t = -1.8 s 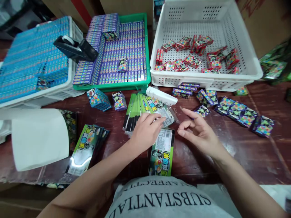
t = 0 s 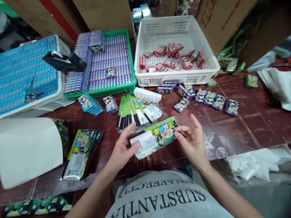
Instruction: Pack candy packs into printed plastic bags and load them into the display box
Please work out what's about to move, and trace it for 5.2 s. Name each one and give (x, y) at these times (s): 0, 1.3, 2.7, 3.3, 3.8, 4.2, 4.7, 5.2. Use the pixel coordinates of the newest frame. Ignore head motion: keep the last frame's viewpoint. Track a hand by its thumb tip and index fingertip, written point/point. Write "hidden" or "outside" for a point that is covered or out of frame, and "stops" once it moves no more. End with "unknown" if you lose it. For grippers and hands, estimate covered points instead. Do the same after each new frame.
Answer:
green printed plastic bag: (155, 138) (148, 160) (132, 169) (116, 171) (66, 143) (62, 156) stops
green printed plastic bag: (148, 108) (148, 108) (148, 108) (148, 108) (148, 108) (134, 130) (124, 153) (120, 143)
left hand: (140, 143)/(135, 126) (149, 133)/(151, 131) (139, 139)/(142, 138) (127, 162)/(116, 137) (92, 147)/(81, 135) (130, 131)/(111, 122) (116, 148)/(120, 137) (108, 138)/(114, 135)
right hand: (177, 136)/(192, 116) (162, 142)/(161, 119) (141, 141)/(145, 140) (127, 143)/(125, 137) (148, 129)/(147, 115) (146, 156)/(134, 154) (119, 136)/(121, 134) (117, 134)/(121, 130)

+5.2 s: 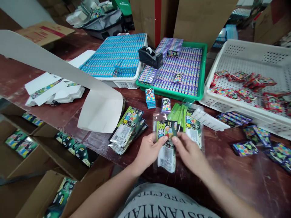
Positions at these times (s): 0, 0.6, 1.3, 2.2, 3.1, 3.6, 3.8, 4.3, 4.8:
green printed plastic bag: (166, 144) (160, 157) (164, 153) (163, 152) (185, 165) (181, 163) (176, 163) stops
blue candy pack: (150, 94) (150, 94) (151, 105) (218, 181) hidden hidden hidden hidden hidden
purple candy pack: (166, 104) (166, 104) (165, 103) (241, 195) (228, 189) hidden hidden hidden hidden
red candy pack: hidden hidden hidden hidden hidden hidden hidden (240, 90) (269, 174)
left hand: (167, 137)/(168, 135) (153, 155)/(150, 146) (154, 116)/(154, 89) (164, 160)/(186, 162) (200, 184)/(213, 165) (193, 171)/(217, 159) (236, 131)/(243, 122) (247, 98)/(241, 83) (272, 173)/(259, 163)
right hand: (175, 137)/(174, 134) (151, 106)/(147, 86) (164, 114)/(162, 94) (233, 206)/(242, 173) (235, 206)/(231, 179) (289, 159)/outside outside outside (266, 200)/(289, 181)

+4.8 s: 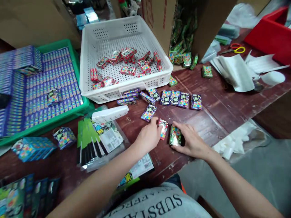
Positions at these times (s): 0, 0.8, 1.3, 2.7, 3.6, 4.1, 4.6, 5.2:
green printed plastic bag: (135, 171) (134, 173) (135, 168) (125, 153) (119, 177) (119, 176) (114, 173) (114, 173)
white sticker strip: (110, 113) (110, 113) (110, 113) (110, 113) (110, 113) (110, 113) (111, 127) (115, 131)
red candy pack: (162, 129) (170, 141) (157, 166) hidden hidden hidden hidden hidden
green candy pack: (176, 136) (180, 138) (169, 160) hidden hidden hidden hidden hidden
left hand: (163, 127)/(160, 123) (163, 154)/(153, 132) (139, 189)/(136, 159) (126, 170)/(107, 147) (96, 161)/(101, 160) (102, 161)/(104, 160) (93, 121)/(94, 114) (103, 132)/(103, 131)
right hand: (174, 145)/(173, 122) (183, 153)/(178, 124) (172, 170)/(158, 156) (122, 162)/(112, 153) (109, 157)/(110, 156) (106, 145)/(105, 141) (94, 121)/(95, 118) (112, 131)/(108, 117)

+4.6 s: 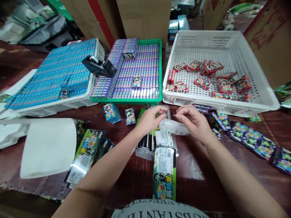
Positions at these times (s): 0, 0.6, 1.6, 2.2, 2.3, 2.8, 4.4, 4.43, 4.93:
green printed plastic bag: (165, 173) (165, 173) (165, 173) (170, 184) (169, 185) (168, 200) (165, 172) (165, 174) (172, 202)
white sticker strip: (173, 127) (173, 131) (179, 132) (178, 128) stops
left hand: (167, 114)/(168, 109) (169, 129)/(167, 126) (166, 116)/(164, 122) (169, 158)/(171, 157) (169, 161)/(171, 159) (170, 180)/(165, 165) (161, 175)/(160, 168) (160, 172)/(159, 169) (172, 174)/(171, 171)
right hand: (177, 118)/(176, 115) (176, 132)/(176, 117) (186, 118)/(192, 98) (177, 160)/(170, 134) (177, 162)/(173, 133) (181, 178)/(183, 153) (182, 167)/(187, 147) (182, 167)/(187, 147) (188, 177)/(196, 150)

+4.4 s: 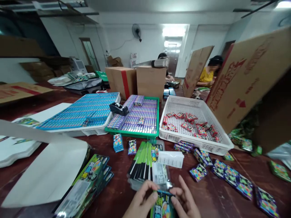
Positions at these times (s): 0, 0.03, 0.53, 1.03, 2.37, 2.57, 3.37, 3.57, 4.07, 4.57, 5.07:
green printed plastic bag: (162, 206) (162, 208) outside outside (78, 195) (81, 192) stops
green printed plastic bag: (158, 163) (158, 163) (158, 163) (158, 163) (158, 163) (158, 163) (152, 176) (144, 198) (132, 198) (133, 201) (131, 207)
left hand: (158, 197)/(157, 196) (158, 195)/(157, 197) (168, 198)/(167, 197) (169, 208)/(169, 205) outside/(47, 216) unknown
right hand: (177, 198)/(181, 179) (177, 198)/(181, 179) (180, 200)/(185, 176) (193, 205)/(187, 181) (108, 175)/(112, 164) (145, 204)/(150, 174) outside/(146, 212) (152, 183)/(146, 170) (145, 187)/(142, 176) (140, 186)/(143, 183) (135, 160)/(133, 145)

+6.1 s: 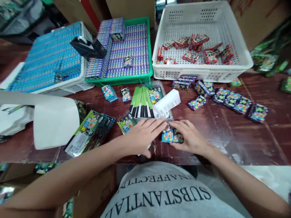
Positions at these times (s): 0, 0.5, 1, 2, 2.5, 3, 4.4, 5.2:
green printed plastic bag: (132, 130) (156, 133) (163, 135) hidden hidden (184, 121) (167, 138) (168, 134)
blue candy pack: (167, 134) (183, 139) (184, 139) hidden hidden hidden hidden hidden
purple candy pack: (178, 136) (192, 148) (189, 141) hidden hidden hidden hidden hidden
red candy pack: hidden hidden hidden (190, 51) (219, 109) (226, 113) (195, 138) hidden
green candy pack: hidden hidden hidden hidden outside (268, 50) (209, 138) (197, 127)
left hand: (152, 150)/(165, 125) (156, 144)/(168, 124) (163, 144)/(174, 127) unknown
right hand: (173, 144)/(169, 123) (184, 149)/(188, 132) (188, 154)/(189, 128) (187, 55)/(184, 47) (217, 110)/(215, 104) (273, 46)/(279, 41) (195, 149)/(190, 127) (196, 141)/(193, 122)

